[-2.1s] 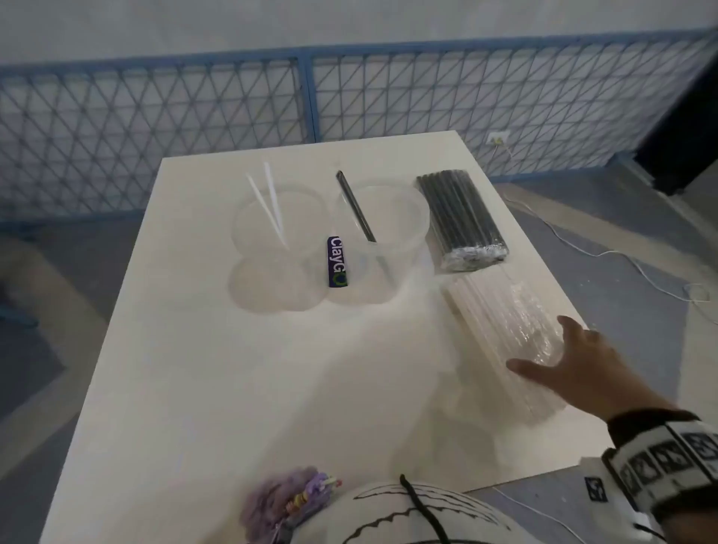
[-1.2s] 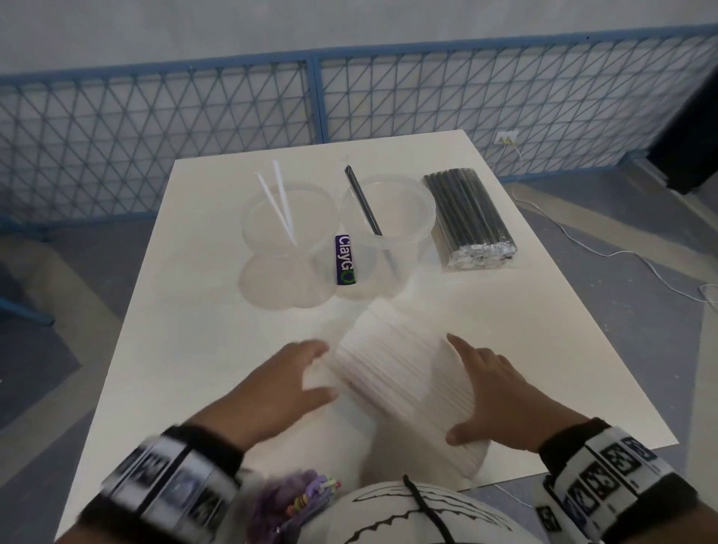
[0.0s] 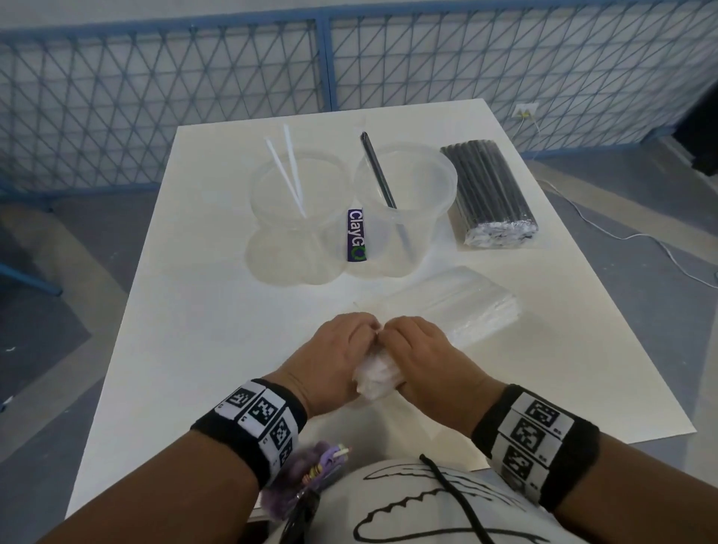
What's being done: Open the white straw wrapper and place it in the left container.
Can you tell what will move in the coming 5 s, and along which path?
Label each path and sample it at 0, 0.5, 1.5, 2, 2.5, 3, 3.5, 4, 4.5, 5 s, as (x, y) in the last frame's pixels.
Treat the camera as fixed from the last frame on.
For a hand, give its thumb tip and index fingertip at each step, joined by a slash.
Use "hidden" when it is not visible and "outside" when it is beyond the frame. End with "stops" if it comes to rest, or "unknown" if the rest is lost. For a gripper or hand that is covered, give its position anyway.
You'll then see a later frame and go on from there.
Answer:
clear plastic pack of white straws: (435, 323) (444, 335) (440, 330) (412, 340) (417, 342) (413, 343) (394, 346) (374, 289) (380, 303) (376, 297)
left hand: (376, 380)/(377, 344) (390, 361)/(408, 329) (337, 359)/(297, 355) (311, 332)/(327, 324) (342, 331)/(350, 332) (370, 325)/(365, 327) (348, 246)/(351, 231) (398, 294)/(337, 223) (403, 307)/(386, 238) (395, 306)/(354, 244)
right hand: (394, 387)/(382, 353) (417, 322)/(397, 294) (405, 313)/(395, 286) (369, 349)/(381, 292) (377, 352)/(408, 293) (387, 326)/(415, 305) (355, 299)/(385, 239) (402, 250)/(439, 178) (362, 258)/(377, 243) (342, 235)/(342, 210)

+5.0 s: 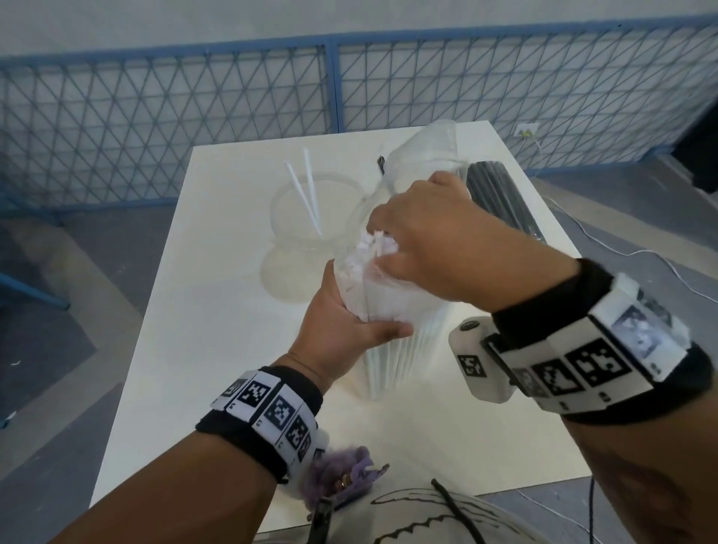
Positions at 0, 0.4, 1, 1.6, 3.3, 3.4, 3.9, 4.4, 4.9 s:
clear plastic pack of white straws: (395, 316) (397, 318) (390, 361) (396, 385) (383, 309) (385, 309) (377, 310) (385, 344) (392, 369)
small bunch of white wrapped straws: (379, 280) (382, 239) (426, 76) (312, 159) (296, 202) (296, 202) (296, 202) (296, 202) hidden
bunch of white wrapped straws: hidden hidden hidden hidden (372, 275) (383, 243) (370, 238) (331, 20) (307, 175)
left hand: (415, 325)/(372, 264) (410, 330)/(383, 273) (386, 353)/(386, 319) (399, 339)/(395, 299) (391, 334)/(369, 278) (388, 334)/(372, 290) (386, 328)/(375, 277) (388, 334)/(384, 297) (378, 331)/(371, 314)
right hand: (366, 257)/(364, 232) (351, 256)/(368, 233) (404, 4)/(416, 16) (283, 135)/(299, 133) (371, 258)/(354, 239) (366, 232)/(354, 197) (329, 246)/(340, 234) (339, 8)/(350, 34) (283, 177)/(307, 159)

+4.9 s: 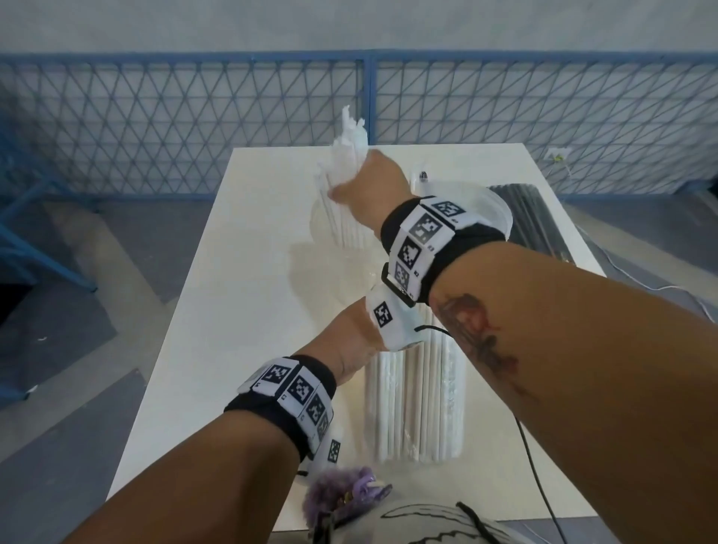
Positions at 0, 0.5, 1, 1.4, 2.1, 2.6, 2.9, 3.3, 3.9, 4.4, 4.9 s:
clear plastic pack of white straws: (417, 381) (416, 373) (412, 365) (411, 357) (412, 324) (421, 340) (411, 318) (413, 321) (406, 324) (397, 320) (398, 318)
bunch of white wrapped straws: (351, 185) (344, 209) (344, 209) (344, 209) (344, 209) (344, 209) (344, 209) (344, 209) hidden hidden hidden
thick bunch of white wrapped straws: hidden hidden hidden hidden hidden hidden hidden hidden (400, 290) (404, 262) (409, 245)
left hand: (404, 342)/(402, 325) (416, 344)/(412, 305) (418, 340)/(408, 304) (410, 339)/(408, 300) (421, 338)/(412, 287) (418, 343)/(418, 279) (421, 333)/(408, 265) (430, 351)/(401, 267) (414, 339)/(400, 288) (407, 316)/(399, 284) (408, 316)/(401, 286)
right hand: (329, 185)/(352, 169) (295, 148)/(315, 64) (267, 144)/(295, 118) (310, 111)/(319, 96) (425, 296)/(416, 239) (421, 307)/(424, 285) (424, 303)/(414, 283) (416, 269)/(395, 266) (385, 279)/(375, 271) (380, 265)/(392, 225) (376, 226)/(375, 194)

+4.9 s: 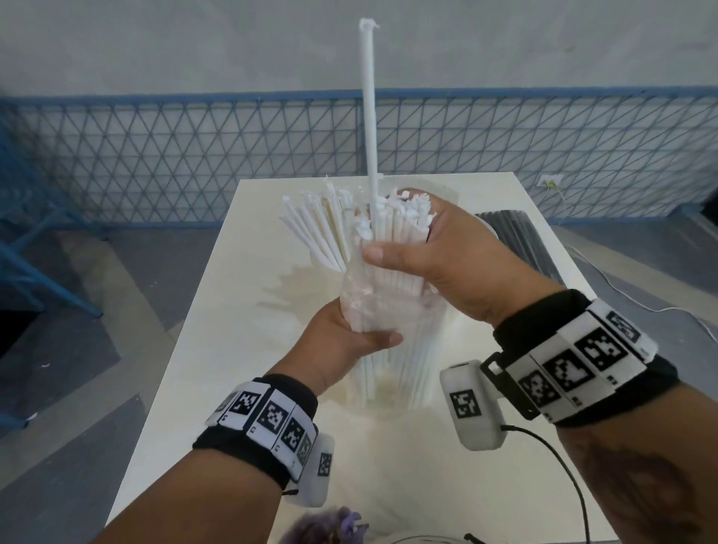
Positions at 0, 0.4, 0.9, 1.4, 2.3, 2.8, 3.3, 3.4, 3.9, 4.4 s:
clear plastic pack of white straws: (393, 339) (394, 338) (394, 335) (389, 336) (401, 357) (397, 363) (396, 417) (395, 418) (390, 416) (386, 405)
thick bunch of white wrapped straws: (396, 269) (399, 268) (401, 262) (397, 258) (409, 245) (453, 145) (375, 142) (361, 168) (350, 218) (338, 226)
left hand: (401, 336)/(395, 308) (401, 332)/(398, 313) (399, 328)/(397, 308) (398, 325)/(385, 317) (409, 354)/(411, 328) (399, 353)/(403, 325) (399, 375)/(398, 358) (395, 377)/(397, 358) (396, 376)/(398, 363) (391, 365)/(395, 344)
right hand: (367, 253)/(367, 224) (395, 159)/(379, 162) (381, 129)/(353, 107) (353, 255)/(409, 207) (385, 221)/(380, 206) (441, 42)/(447, 42) (377, 75)/(392, 52) (356, 105)/(370, 80) (334, 153)/(355, 60) (304, 204)/(315, 183)

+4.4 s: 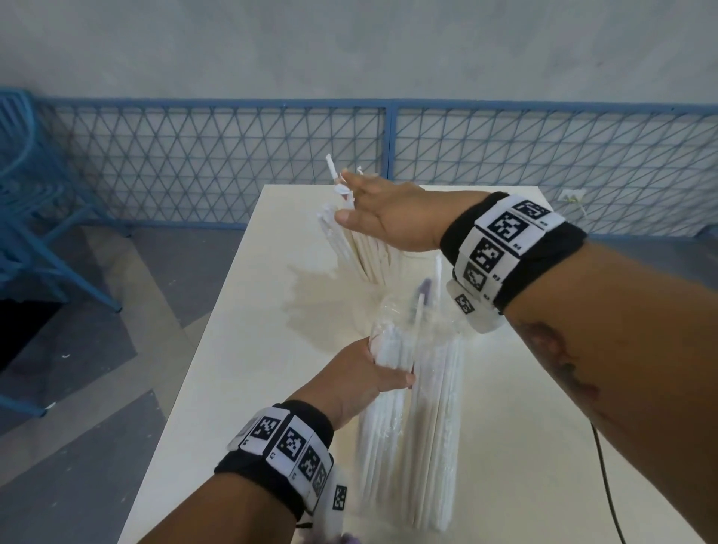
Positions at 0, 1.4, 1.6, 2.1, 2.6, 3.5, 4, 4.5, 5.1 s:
clear plastic pack of white straws: (412, 421) (414, 343) (413, 342) (423, 365) (427, 377) (397, 403) stops
thick bunch of white wrapped straws: hidden hidden (437, 315) (441, 296) (471, 259) (508, 199) (471, 249) (443, 289) (506, 164)
left hand: (417, 380)/(420, 358) (427, 363)/(408, 309) (426, 362)/(411, 309) (436, 363)/(425, 327) (443, 383)/(437, 336) (397, 278)/(457, 305) (391, 290)/(427, 306) (447, 181)/(455, 163) (370, 230)/(401, 233)
right hand: (339, 215)/(348, 194) (422, 319)/(411, 278) (426, 332)/(415, 307) (415, 283)/(423, 254) (427, 238)/(432, 258) (474, 155)/(492, 140) (421, 254)/(427, 258) (408, 317)/(420, 315) (448, 157)/(451, 168)

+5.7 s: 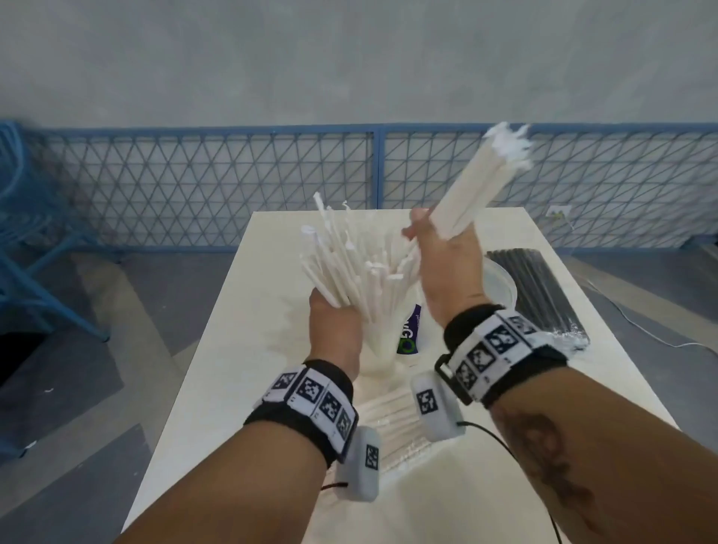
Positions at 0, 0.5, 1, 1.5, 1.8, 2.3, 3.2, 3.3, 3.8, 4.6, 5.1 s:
clear plastic pack of white straws: (389, 434) (389, 434) (389, 434) (389, 434) (389, 434) (389, 434) (389, 434) (389, 434) (408, 428) (418, 386) (414, 395)
thick bunch of white wrapped straws: (449, 219) (373, 257) hidden hidden hidden hidden hidden hidden hidden hidden hidden
left hand: (354, 305)/(342, 277) (329, 244)/(320, 217) (408, 312)/(313, 239) (400, 304)/(335, 245) (399, 292)/(331, 238) (399, 312)/(315, 250) (420, 351)/(377, 287) (440, 394)/(433, 350) (424, 395)/(413, 394) (439, 399)/(411, 357) (439, 399)/(404, 334)
right hand: (417, 213)/(420, 219) (354, 161)/(374, 94) (341, 154)/(341, 167) (304, 198)/(296, 192) (326, 237)/(315, 212) (388, 175)/(391, 169) (438, 172)/(411, 156) (488, 211)/(455, 218) (467, 377)/(471, 369) (456, 325)/(469, 332) (468, 368)/(441, 340)

